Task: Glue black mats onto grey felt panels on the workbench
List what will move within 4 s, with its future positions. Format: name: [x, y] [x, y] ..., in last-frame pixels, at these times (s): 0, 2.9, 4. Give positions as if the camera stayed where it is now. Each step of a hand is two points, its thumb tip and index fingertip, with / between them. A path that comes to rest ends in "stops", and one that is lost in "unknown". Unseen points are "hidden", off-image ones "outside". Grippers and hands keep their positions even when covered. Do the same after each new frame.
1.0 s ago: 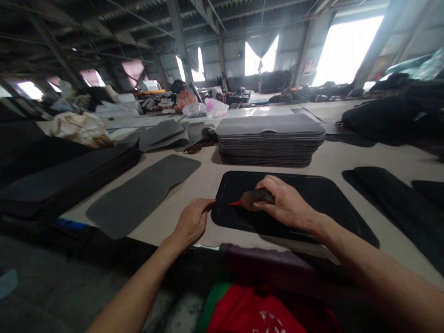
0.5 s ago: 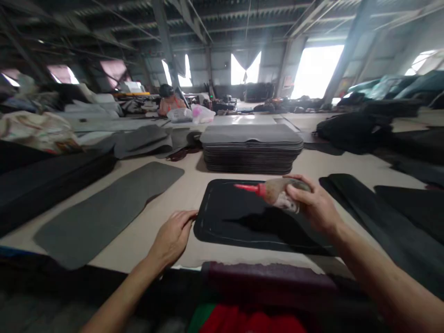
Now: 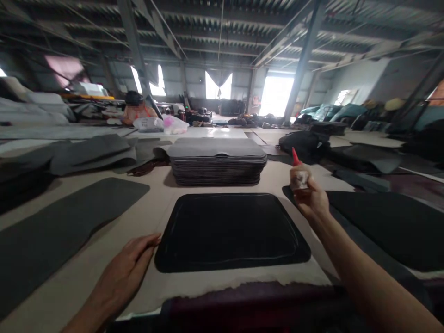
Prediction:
glue bottle with red nozzle: [300, 180] [278, 177] [278, 177]
long black fabric strip: [361, 254] [325, 233] [214, 270]
left hand: [153, 247]/[159, 237] [170, 254]/[171, 245] [152, 253]/[133, 247]
right hand: [307, 176]/[304, 176] [317, 211]/[322, 216] unknown

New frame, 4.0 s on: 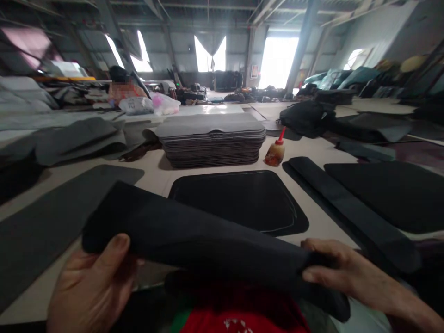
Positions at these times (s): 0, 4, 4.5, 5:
long black fabric strip: [212, 246] [242, 225] [242, 227] [238, 228]
left hand: [140, 236]/[121, 232] [153, 234]/[151, 244] [155, 237]/[152, 245] [191, 222]/[192, 222]

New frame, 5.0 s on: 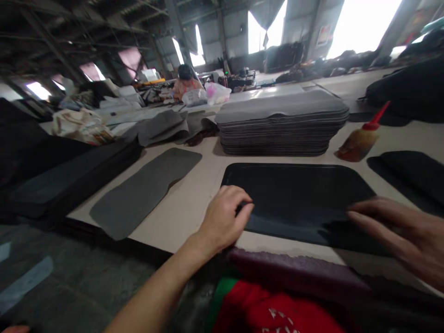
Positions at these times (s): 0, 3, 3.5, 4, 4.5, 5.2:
glue bottle with red nozzle: [359, 143] [378, 130] [296, 193] [272, 196] [246, 203] [242, 203]
left hand: [248, 206]/[249, 207] [220, 230]/[230, 212] [223, 234]/[231, 213] [223, 234]/[229, 212] [218, 219]/[221, 212] [218, 220]/[221, 213]
right hand: [337, 223]/[333, 222] [360, 146]/[378, 139] [308, 205]/[305, 184] [280, 197]/[278, 187] [253, 204]/[249, 196] [246, 203]/[247, 201]

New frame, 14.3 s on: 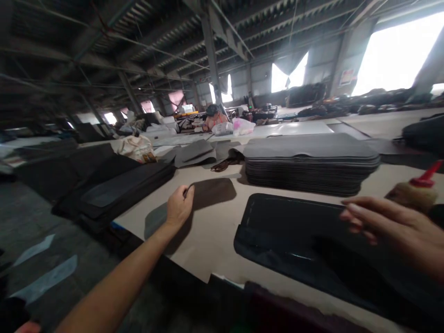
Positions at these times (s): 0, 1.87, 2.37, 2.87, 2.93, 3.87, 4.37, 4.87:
grey felt panel: [196, 199] [255, 220] [320, 224] [309, 231] [310, 232] [313, 238] [332, 243] [334, 246]

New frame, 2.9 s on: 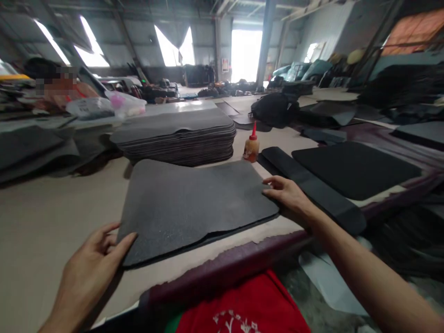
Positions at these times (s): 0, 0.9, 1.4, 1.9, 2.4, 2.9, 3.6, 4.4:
grey felt panel: [198, 204] [202, 207] [213, 204] [216, 205] [218, 203] [207, 202] stops
left hand: [138, 233]/[125, 226] [139, 235]/[125, 228] [128, 241]/[124, 228] [129, 245]/[124, 229] [117, 248]/[113, 230] [214, 281]/[213, 227] [200, 297]/[209, 241] [211, 254]/[204, 210]
right hand: [263, 192]/[263, 185] [263, 196]/[262, 189] [262, 196]/[266, 189] [265, 196]/[268, 189] [270, 193]/[273, 186] [225, 251]/[208, 229] [241, 260]/[219, 235] [223, 225]/[223, 200]

